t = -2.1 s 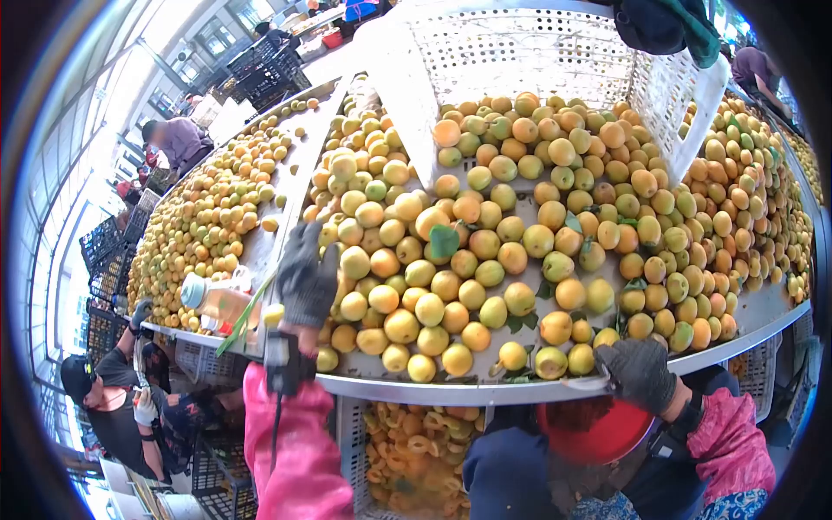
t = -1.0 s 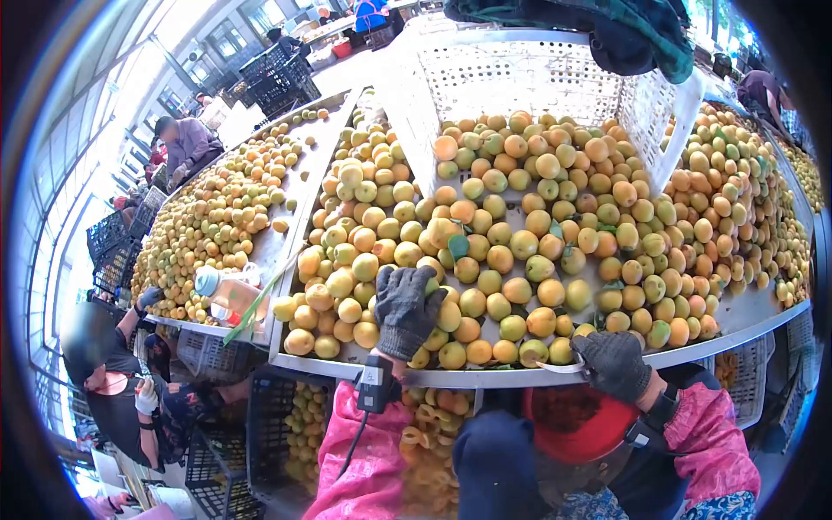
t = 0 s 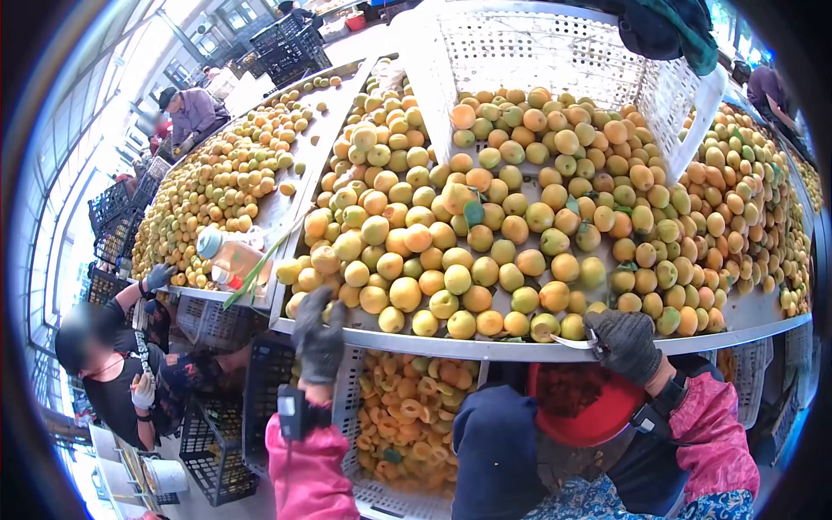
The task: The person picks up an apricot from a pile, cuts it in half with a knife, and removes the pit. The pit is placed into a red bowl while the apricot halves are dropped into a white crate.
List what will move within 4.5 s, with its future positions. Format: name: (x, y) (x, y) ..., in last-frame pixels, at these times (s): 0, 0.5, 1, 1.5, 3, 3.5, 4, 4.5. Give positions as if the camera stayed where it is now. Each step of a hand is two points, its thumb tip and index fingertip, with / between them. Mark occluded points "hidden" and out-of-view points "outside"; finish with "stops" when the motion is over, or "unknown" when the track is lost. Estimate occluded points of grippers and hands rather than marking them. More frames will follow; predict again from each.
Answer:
small green apricot: hidden hidden hidden hidden hidden (446, 293) (281, 441) hidden
left hand: (339, 305)/(329, 292) (418, 271)/(405, 256) (337, 347)/(321, 332) (335, 315)/(331, 301) (473, 302)/(471, 280) (455, 296)/(444, 285) (290, 441)/(279, 431) (332, 358)/(321, 342)

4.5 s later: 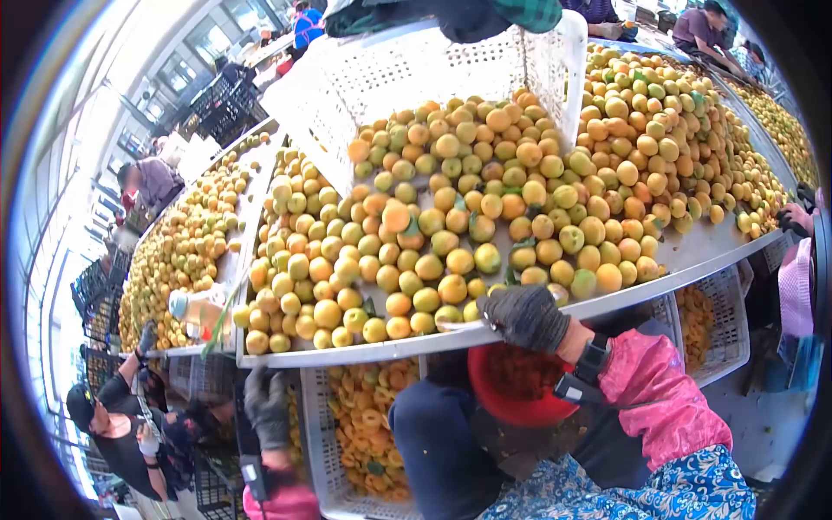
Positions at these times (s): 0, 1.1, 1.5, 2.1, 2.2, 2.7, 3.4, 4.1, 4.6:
curved knife with red handle: (468, 325) (557, 322) (582, 392) (621, 419) (616, 420) (612, 434) (620, 433) (595, 435) (572, 421)
yellow-orange apricot: hidden (434, 319) (575, 388) (617, 419) (623, 422) (606, 432) (612, 420) (588, 422) (570, 421)
left hand: (277, 377)/(268, 366) (456, 327)/(454, 316) (565, 407)/(582, 375) (615, 439)/(608, 402) (629, 444)/(612, 403) (612, 451)/(606, 416) (619, 431)/(610, 405) (597, 429)/(589, 408) (591, 426)/(571, 403)
right hand: (494, 318)/(491, 311) (545, 349)/(555, 323) (580, 427)/(579, 390) (612, 447)/(620, 399) (611, 446)/(615, 401) (609, 451)/(612, 435) (610, 449)/(625, 405) (590, 448)/(606, 401) (578, 445)/(588, 397)

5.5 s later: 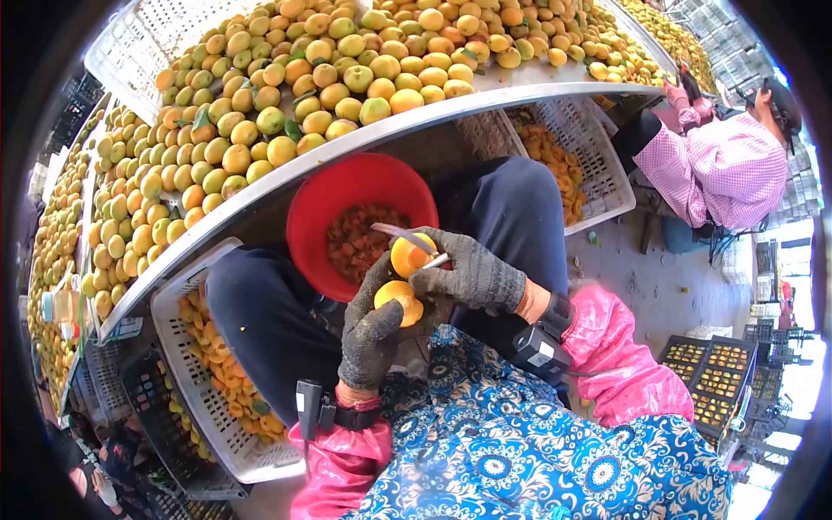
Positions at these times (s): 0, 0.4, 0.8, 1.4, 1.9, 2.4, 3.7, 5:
curved knife with red handle: (412, 240) (185, 283) (224, 233) (322, 160) (366, 293) (408, 369) (305, 190) (355, 137)
yellow-orange apricot: (400, 299) (353, 343) (360, 358) (372, 311) (191, 376) (214, 353) hidden hidden
left hand: (398, 306)/(403, 253) (301, 322)/(344, 304) (342, 345)/(332, 306) (330, 269)/(355, 267) (154, 375)/(178, 342) (212, 362)/(201, 351) (176, 352)/(173, 345) (277, 138)/(332, 126)
right hand: (414, 282)/(403, 242) (205, 333)/(165, 251) (217, 290)/(220, 283) (304, 168)/(302, 192) (399, 337)/(393, 322) (430, 391)/(424, 379) (324, 212)/(318, 195) (364, 169)/(362, 139)

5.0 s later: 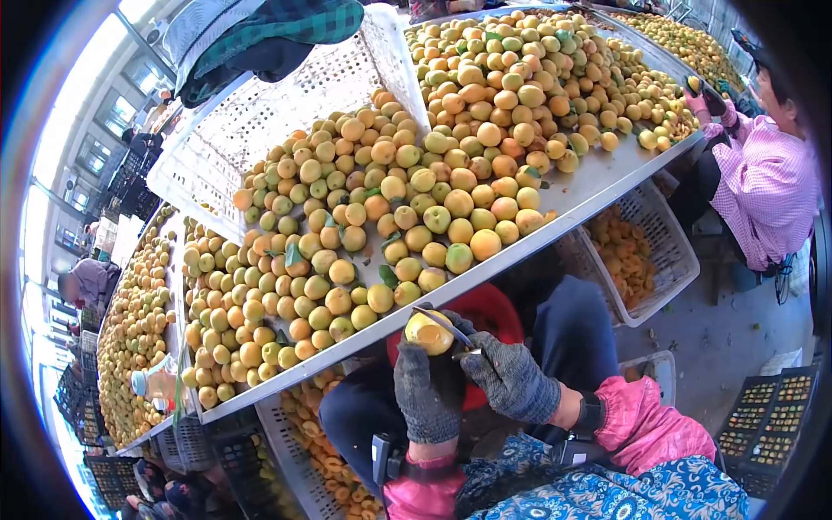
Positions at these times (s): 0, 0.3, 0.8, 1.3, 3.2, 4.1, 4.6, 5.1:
curved knife with red handle: (452, 331) (451, 349) (486, 373) (490, 384) (486, 388) (456, 415) (445, 361) (458, 369)
yellow-green apricot: (429, 333) (458, 364) (470, 379) (473, 388) (465, 383) (457, 406) (440, 378) (449, 369)
left hand: (392, 345)/(431, 314) (447, 381)/(450, 336) (483, 399)/(464, 355) (487, 412)/(472, 368) (465, 391)/(462, 376) (446, 396)/(454, 387) (411, 368)/(439, 360) (441, 362)/(446, 360)
right hand: (463, 362)/(458, 330) (479, 387)/(467, 346) (508, 392)/(506, 376) (512, 394)/(508, 376) (488, 406)/(475, 354) (464, 429)/(446, 388) (436, 389)/(435, 368) (447, 379)/(444, 356)

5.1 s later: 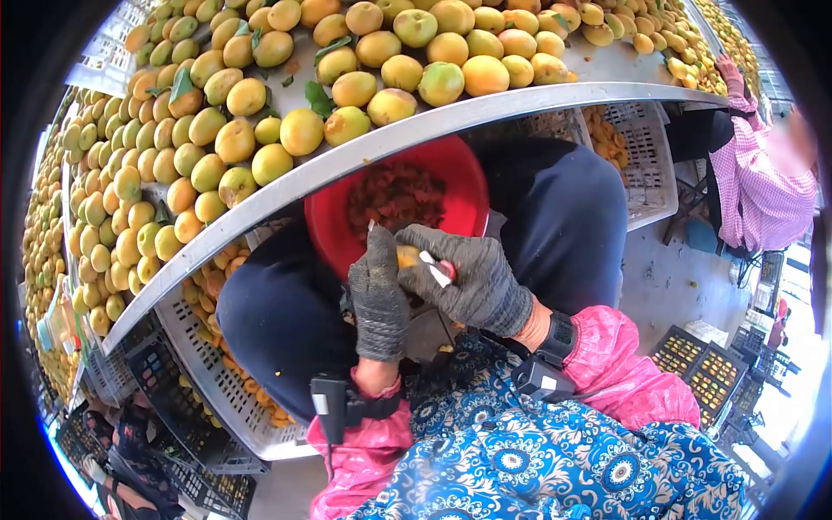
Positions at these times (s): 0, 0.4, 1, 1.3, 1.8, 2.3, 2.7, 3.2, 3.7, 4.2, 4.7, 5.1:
curved knife with red handle: (426, 261) (405, 293) (382, 264) (377, 247) (384, 240) (397, 233) (474, 189) (334, 275) (382, 278) (429, 251) (460, 218) (451, 243)
yellow-green apricot: (407, 257) (403, 282) (379, 262) (374, 254) (375, 249) (382, 249) (403, 281) (391, 292) (378, 305) (397, 296) (397, 273) (383, 293)
left hand: (393, 244)/(397, 237) (406, 274)/(388, 260) (357, 258)/(371, 246) (336, 250)/(373, 250) (346, 247)/(374, 246) (362, 248)/(381, 255) (364, 261)/(397, 245) (349, 285)/(381, 259) (367, 303)/(372, 265) (391, 272)/(399, 256) (358, 272)/(395, 241) (340, 286)/(384, 261)
right hand: (408, 278)/(403, 237) (418, 301)/(400, 257) (382, 278)/(378, 240) (376, 272)/(372, 233) (373, 267)/(375, 230) (383, 258)/(386, 230) (424, 227)/(421, 231) (290, 328)/(290, 250) (376, 333)/(374, 292) (401, 294)/(392, 270) (412, 267)/(407, 248) (411, 296)/(410, 282)

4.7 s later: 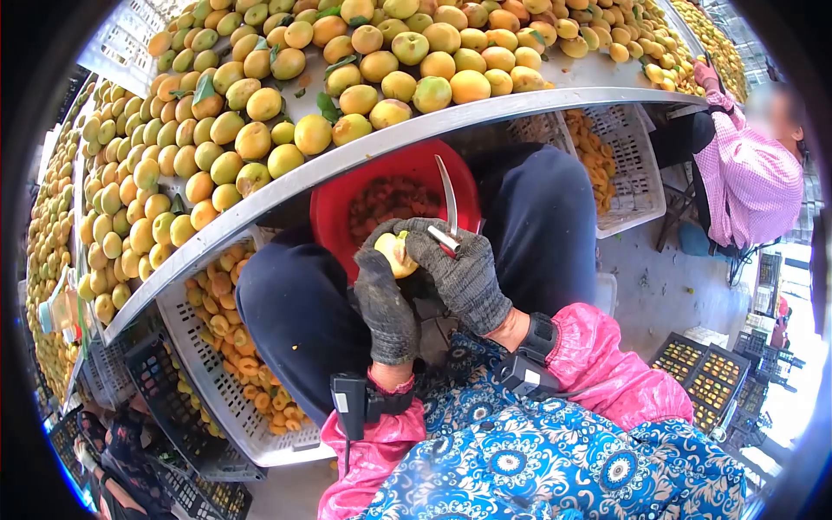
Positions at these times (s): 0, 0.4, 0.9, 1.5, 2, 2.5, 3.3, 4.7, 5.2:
curved knife with red handle: (450, 204) (442, 223) (576, 176) (572, 200) (487, 220) (511, 165) (503, 195) (420, 253) (456, 217)
yellow-green apricot: (395, 253) (383, 271) (437, 300) (455, 319) (441, 318) (448, 319) (454, 320) (470, 363) (455, 340)
left hand: (360, 249)/(393, 228) (344, 261)/(383, 244) (382, 269)/(446, 276) (457, 296)/(448, 264) (458, 297)/(437, 265) (430, 277)/(455, 261) (473, 324)/(449, 290) (456, 339)/(477, 330) (455, 319)/(454, 303)
right hand: (408, 247)/(404, 233) (407, 268)/(407, 259) (510, 190)/(469, 201) (491, 234)/(474, 239) (433, 268)/(427, 257) (458, 200)/(443, 218) (459, 237)/(447, 237) (412, 315)/(415, 329) (428, 270)/(417, 263)

